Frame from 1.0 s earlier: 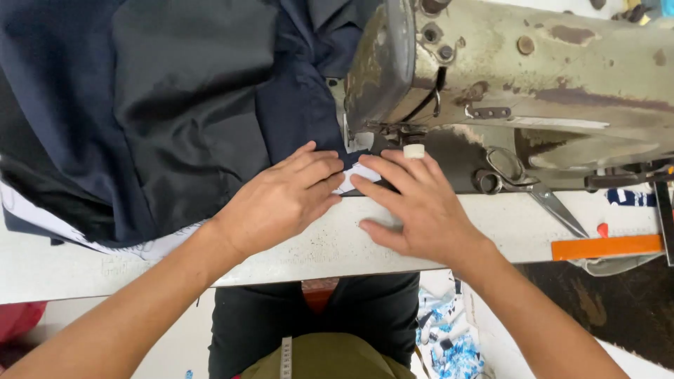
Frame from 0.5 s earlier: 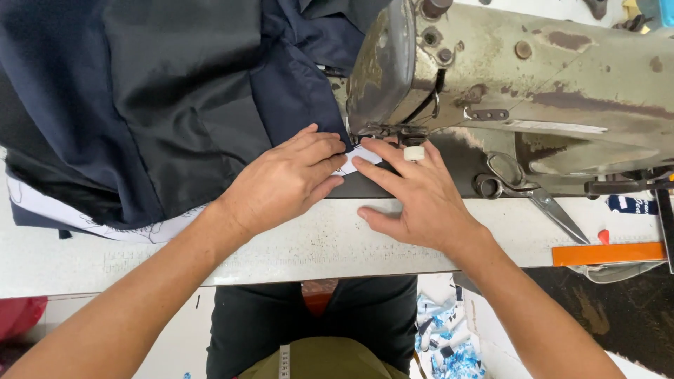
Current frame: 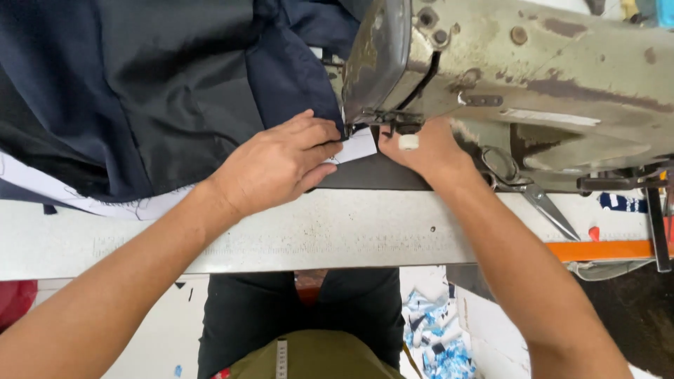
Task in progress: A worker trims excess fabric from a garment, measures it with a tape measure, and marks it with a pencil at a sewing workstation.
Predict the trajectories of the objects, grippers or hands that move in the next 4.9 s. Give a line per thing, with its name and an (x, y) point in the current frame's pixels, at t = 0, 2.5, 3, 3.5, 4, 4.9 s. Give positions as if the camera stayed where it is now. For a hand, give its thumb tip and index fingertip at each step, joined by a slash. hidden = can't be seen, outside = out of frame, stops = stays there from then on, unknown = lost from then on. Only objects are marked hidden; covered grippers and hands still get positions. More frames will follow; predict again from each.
navy blue trousers: (174, 95) (179, 63) (147, 97) (104, 112) (94, 116) (95, 182)
large metal tailor scissors: (530, 191) (530, 191) (454, 210) (413, 235) (315, 242) (344, 283)
left hand: (337, 168)/(341, 148) (328, 104)/(324, 92) (247, 111)/(240, 110) (235, 127)/(229, 134) (240, 138)/(236, 138) (273, 236)/(270, 188)
right hand: (405, 120)/(415, 116) outside (426, 240)/(433, 218) (482, 268)/(431, 246) (329, 276)/(318, 231) (331, 348)/(340, 314)

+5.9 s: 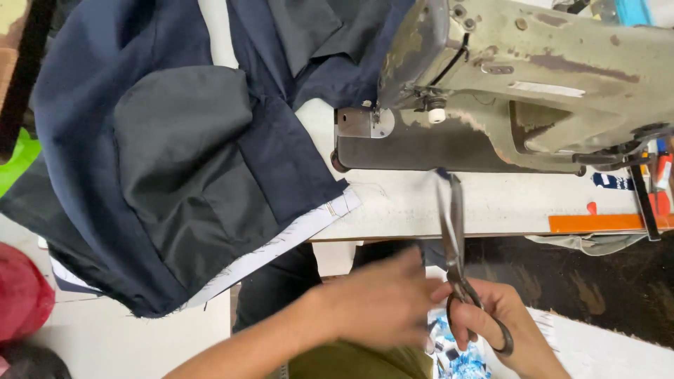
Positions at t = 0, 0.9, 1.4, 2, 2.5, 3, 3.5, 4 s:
navy blue trousers: (190, 153) (193, 147) (197, 143) (187, 146) (178, 240) (350, 310) (357, 290) (361, 295)
large metal tailor scissors: (456, 268) (390, 244) (390, 245) (492, 208) (521, 156) stops
left hand: (431, 340)/(441, 303) (332, 235)/(326, 205) (332, 232)/(327, 206) (302, 242)/(312, 216) outside (361, 251)/(364, 260) (370, 223)/(376, 226) (388, 224)/(398, 229)
right hand: (451, 304)/(433, 306) (388, 282)/(390, 281) (378, 284)/(406, 289) (465, 229)/(492, 240) outside/(158, 346) (459, 321)/(448, 259) (395, 239)/(408, 205) (395, 234)/(401, 210)

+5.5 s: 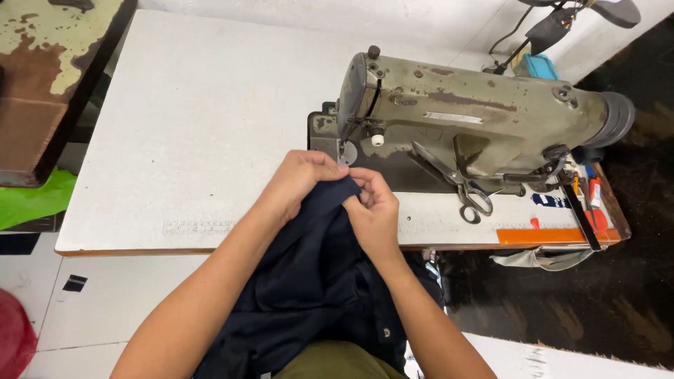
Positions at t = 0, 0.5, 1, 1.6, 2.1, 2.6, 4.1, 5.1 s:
navy blue trousers: (311, 279) (317, 287) (313, 284) (311, 285) (312, 281) (325, 290) (300, 282) (313, 288)
left hand: (348, 167)/(345, 172) (339, 189)/(342, 182) (332, 169)/(338, 167) (332, 183)/(326, 194) (339, 192)/(339, 200) (341, 206)/(325, 216) (187, 295)/(210, 286) (358, 207)/(351, 221)
right hand: (340, 186)/(345, 171) (359, 174)/(357, 168) (359, 189)/(347, 178) (335, 217)/(318, 202) (345, 203)/(351, 188) (341, 216)/(348, 232) (440, 189)/(435, 189) (359, 210)/(357, 229)

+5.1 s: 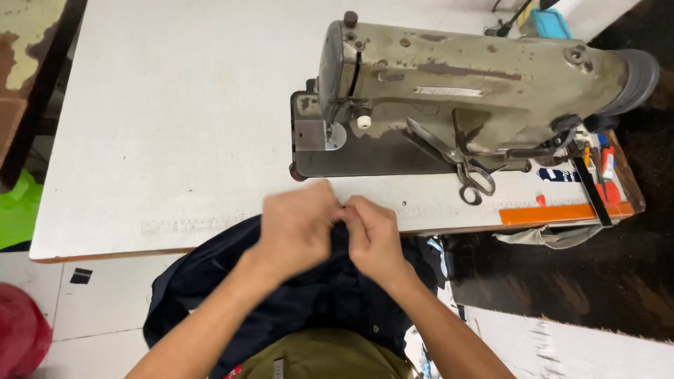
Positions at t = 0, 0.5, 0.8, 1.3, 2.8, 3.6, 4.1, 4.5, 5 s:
navy blue trousers: (300, 293) (305, 282) (309, 286) outside (293, 326) (303, 248) (310, 249) (317, 246) (318, 255)
left hand: (343, 202)/(336, 218) (340, 186)/(334, 202) (317, 233)/(311, 220) outside (250, 303)/(218, 311) (290, 191)/(291, 192) (314, 154)/(309, 144) (320, 129)/(314, 134) (322, 210)/(319, 197)
right hand: (346, 203)/(345, 224) (346, 207)/(351, 229) (404, 191)/(399, 191) outside (489, 222)/(485, 205) (325, 195)/(323, 192) (330, 201)/(337, 206) (339, 204)/(345, 209) (338, 200)/(331, 193)

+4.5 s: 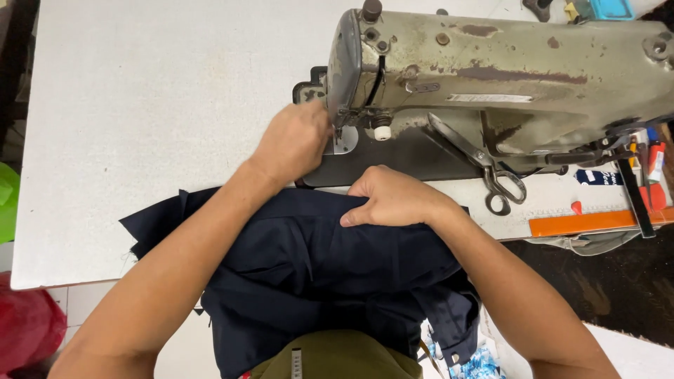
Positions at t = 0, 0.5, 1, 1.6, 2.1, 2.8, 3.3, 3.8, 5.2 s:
navy blue trousers: (326, 263) (327, 286) (321, 316) (321, 300) (325, 255) (328, 245) (272, 195) (267, 215) (272, 206)
left hand: (330, 126)/(323, 131) (334, 232)/(330, 212) (319, 249)/(328, 238) (314, 229)/(309, 222) (327, 192)/(321, 193) (321, 188)/(311, 148) (322, 117)/(316, 103) (348, 164)/(332, 119) (346, 165)/(340, 112)
right hand: (351, 216)/(358, 220) (352, 220)/(343, 208) (357, 254)/(352, 235) (361, 239)/(363, 231) (353, 189)/(367, 193) (361, 198)/(340, 185) (323, 192)/(338, 153) (352, 143)/(363, 132) (360, 126)/(358, 124)

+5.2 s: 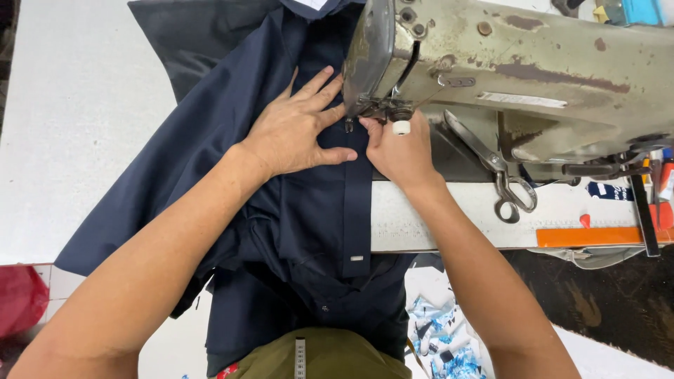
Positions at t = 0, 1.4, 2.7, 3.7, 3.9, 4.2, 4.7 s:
navy blue trousers: (274, 195) (268, 200) (232, 98) (189, 143) (187, 129) (189, 134) (187, 118)
left hand: (354, 156)/(352, 98) (305, 165)/(301, 118) unknown
right hand: (372, 116)/(370, 113) outside (338, 256)/(315, 288) (379, 236)/(346, 258) (398, 215)/(370, 242) (371, 171)/(354, 146) (349, 184)/(343, 162)

